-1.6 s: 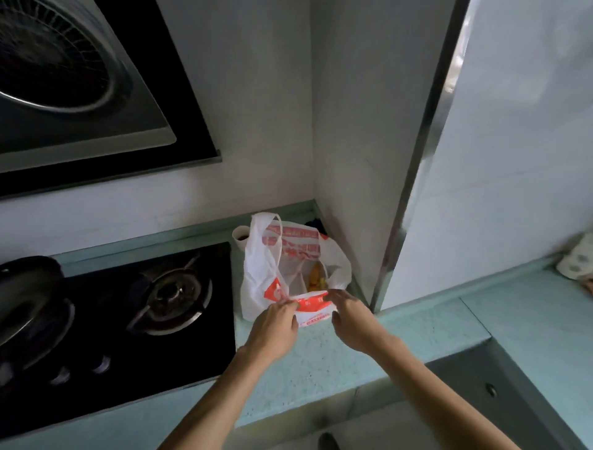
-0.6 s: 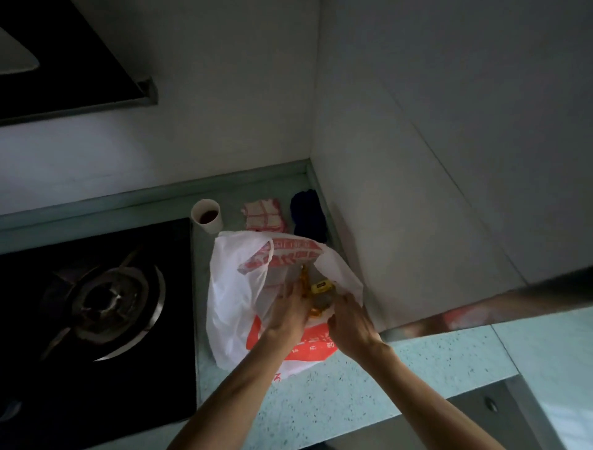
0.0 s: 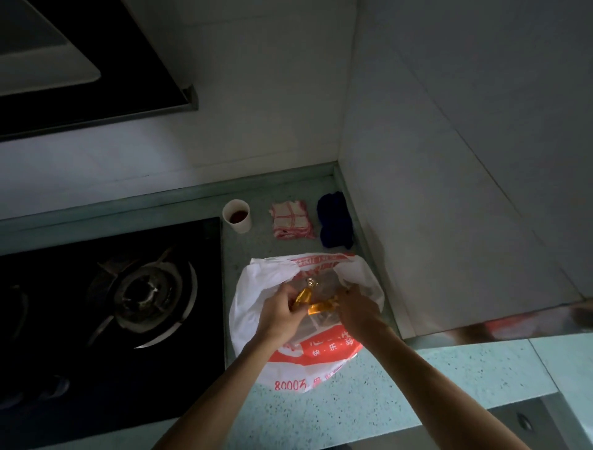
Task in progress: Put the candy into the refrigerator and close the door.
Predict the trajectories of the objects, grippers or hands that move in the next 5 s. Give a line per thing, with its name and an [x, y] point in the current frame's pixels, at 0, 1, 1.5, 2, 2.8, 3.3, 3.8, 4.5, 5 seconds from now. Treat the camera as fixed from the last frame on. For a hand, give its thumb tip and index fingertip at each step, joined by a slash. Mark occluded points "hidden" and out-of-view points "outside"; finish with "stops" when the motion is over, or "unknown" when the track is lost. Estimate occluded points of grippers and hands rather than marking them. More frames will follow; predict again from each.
gold-wrapped candy: [305, 293] [283, 434] outside hidden hidden hidden hidden hidden hidden
bunch of yellow and gold candies: [323, 306] outside outside hidden hidden hidden hidden hidden hidden
left hand: [312, 303]/[303, 292] outside/[292, 433] outside unknown
right hand: [334, 291]/[337, 297] outside outside unknown

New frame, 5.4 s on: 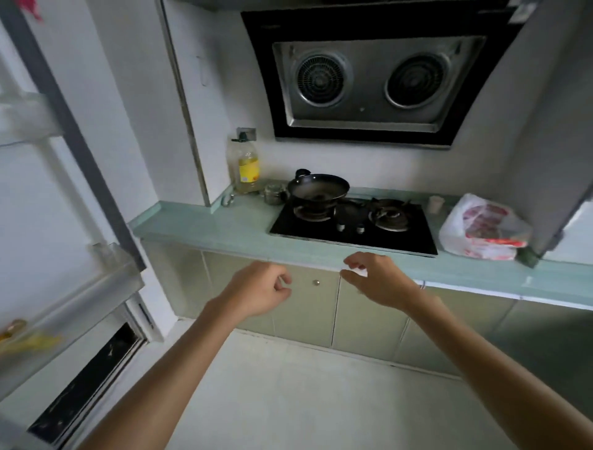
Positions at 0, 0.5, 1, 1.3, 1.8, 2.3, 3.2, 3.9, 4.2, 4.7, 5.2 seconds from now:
white plastic bag with red print: [484, 229] [484, 229] [484, 229] [484, 229] [490, 236] [482, 259] [482, 258] [496, 246] stops
left hand: [289, 291]/[289, 284] [469, 261]/[467, 259] [505, 241]/[503, 239] [490, 226]/[493, 228] [481, 237]/[495, 229] [469, 253]/[467, 251] [473, 251]/[478, 244] [481, 232]/[478, 233] [472, 239]/[467, 238] [453, 255]/[446, 254] [416, 330]/[403, 329]
right hand: [342, 270]/[345, 261] [509, 254]/[508, 247] [535, 242]/[535, 239] [523, 235]/[513, 233] [507, 245]/[501, 230] [501, 252]/[495, 256] [505, 263]/[499, 250] [515, 244]/[509, 238] [513, 247]/[508, 241] [501, 256]/[489, 248] [463, 303]/[445, 295]

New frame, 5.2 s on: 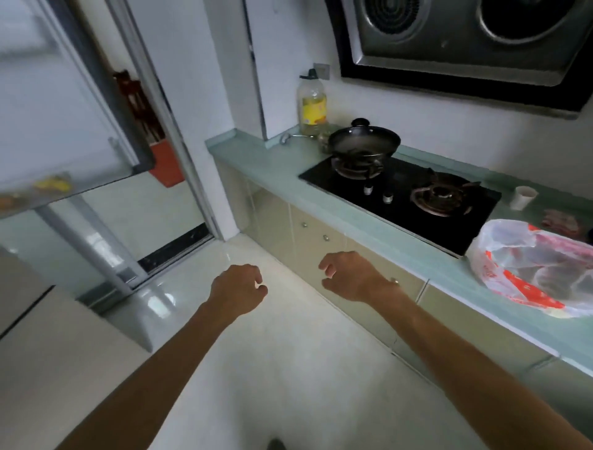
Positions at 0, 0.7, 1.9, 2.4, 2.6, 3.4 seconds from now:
refrigerator door: [60, 102] [60, 102] outside hidden hidden hidden
left hand: [265, 282]/[261, 278] [47, 224]/[52, 213] outside outside outside outside
right hand: [326, 279]/[321, 267] [101, 226]/[99, 213] [8, 196]/outside outside outside unknown

